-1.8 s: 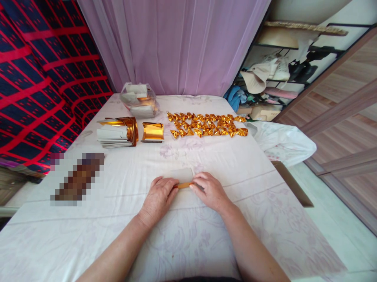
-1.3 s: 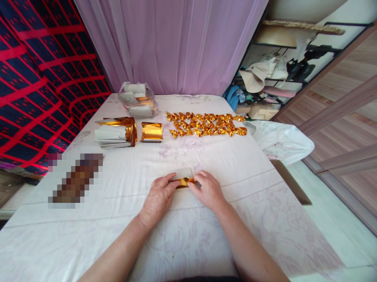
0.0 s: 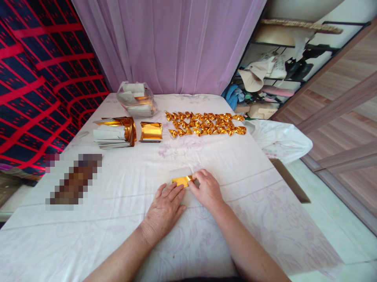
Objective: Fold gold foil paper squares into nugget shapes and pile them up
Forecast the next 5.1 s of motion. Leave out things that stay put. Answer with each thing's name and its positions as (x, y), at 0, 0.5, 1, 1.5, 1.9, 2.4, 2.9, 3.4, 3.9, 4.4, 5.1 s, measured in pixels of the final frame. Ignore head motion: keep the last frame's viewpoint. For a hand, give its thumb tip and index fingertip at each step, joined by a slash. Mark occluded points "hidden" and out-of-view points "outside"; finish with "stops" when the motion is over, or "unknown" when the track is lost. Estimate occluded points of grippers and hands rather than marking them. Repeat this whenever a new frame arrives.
left hand: (184, 204)/(186, 191) (184, 204)/(185, 189) (184, 204)/(185, 189) (184, 203)/(185, 188) (184, 203)/(184, 190) (185, 203)/(184, 189) (186, 201)/(186, 187) (176, 202)/(178, 190) (172, 196)/(173, 190) (174, 193)/(178, 186) (175, 191)/(179, 186)
right hand: (192, 180)/(192, 181) (192, 180)/(192, 179) (192, 181)/(191, 178) (188, 182)/(191, 181) (192, 183)/(192, 181) (196, 182)/(193, 183) (188, 177)/(192, 181) (188, 177)/(193, 181) (189, 177)/(193, 182) (190, 177)/(193, 182) (185, 185)/(180, 183)

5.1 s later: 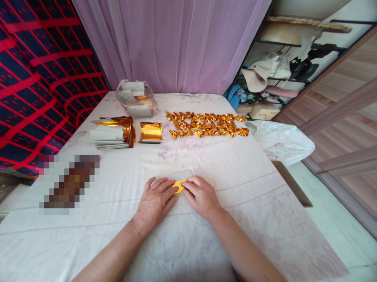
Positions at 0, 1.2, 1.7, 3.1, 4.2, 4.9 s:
right hand: (186, 188)/(181, 186) (187, 187)/(185, 184) (181, 192)/(180, 193) (186, 189)/(184, 192) (185, 190)/(184, 196) (185, 190)/(184, 196)

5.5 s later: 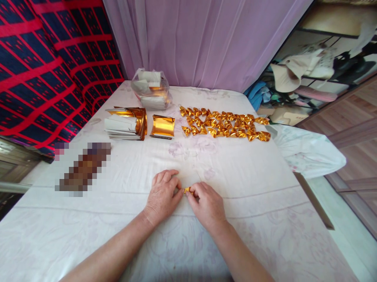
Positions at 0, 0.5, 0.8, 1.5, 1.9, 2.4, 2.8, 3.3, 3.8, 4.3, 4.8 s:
gold foil paper square: (188, 190) (188, 189) (188, 191) (190, 191) (190, 190) (195, 189) (196, 189) (195, 186) (191, 185) stops
left hand: (181, 188)/(179, 190) (182, 188)/(179, 189) (182, 188)/(180, 189) (183, 188)/(180, 187) (181, 188)/(181, 188) (185, 183)/(187, 186) (193, 194)/(191, 192) (192, 190)/(187, 191) (182, 191)/(187, 190) (185, 191)/(187, 192) (188, 189)/(187, 190)
right hand: (190, 190)/(192, 196) (190, 191)/(192, 196) (194, 194)/(191, 196) (197, 197)/(192, 197) (199, 197)/(193, 197) (210, 195)/(198, 187) (205, 194)/(198, 187) (204, 193)/(196, 188) (194, 196)/(191, 193) (195, 196)/(193, 197) (198, 197)/(192, 197)

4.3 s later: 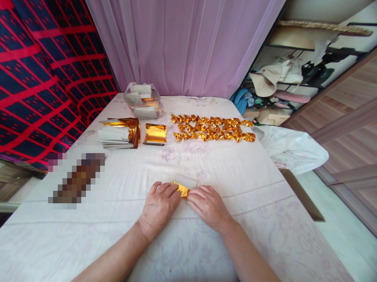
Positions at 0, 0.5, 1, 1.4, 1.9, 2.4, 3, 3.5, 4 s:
right hand: (188, 199)/(187, 200) (191, 199)/(186, 200) (190, 194)/(187, 195) (190, 190)/(188, 194) (189, 188)/(189, 193) stops

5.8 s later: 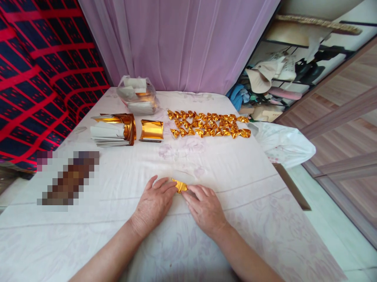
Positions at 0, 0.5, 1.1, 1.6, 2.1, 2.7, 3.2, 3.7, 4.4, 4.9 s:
left hand: (171, 193)/(178, 188) (172, 195)/(179, 189) (174, 196)/(180, 192) (177, 193)/(181, 191) (179, 192)/(181, 190) (180, 192)/(181, 190) (180, 190)/(180, 189) (178, 189)/(179, 187) (178, 186)/(176, 189) (178, 183)/(173, 187)
right hand: (188, 199)/(182, 193) (185, 196)/(181, 194) (188, 198)/(182, 197) (186, 200)/(181, 197) (187, 195)/(181, 190) (186, 193)/(181, 189) (188, 189)/(183, 187) (188, 189)/(184, 187) (189, 186)/(188, 188) (190, 183)/(190, 185)

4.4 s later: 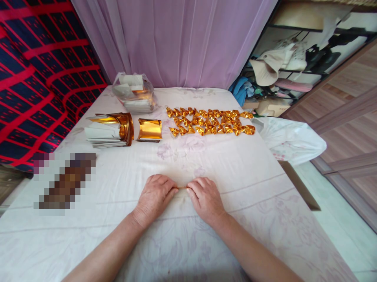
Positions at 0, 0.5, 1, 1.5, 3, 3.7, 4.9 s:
left hand: (177, 188)/(175, 190) (177, 185)/(172, 189) (177, 184)/(172, 187) (176, 185)/(171, 186) (175, 184)/(182, 178) (176, 184)/(182, 178) (167, 187)/(171, 172)
right hand: (188, 188)/(187, 189) (190, 184)/(190, 186) (188, 181)/(189, 186) (189, 181)/(191, 186) (198, 188)/(187, 183) (194, 184)/(188, 184) (181, 177)/(181, 179)

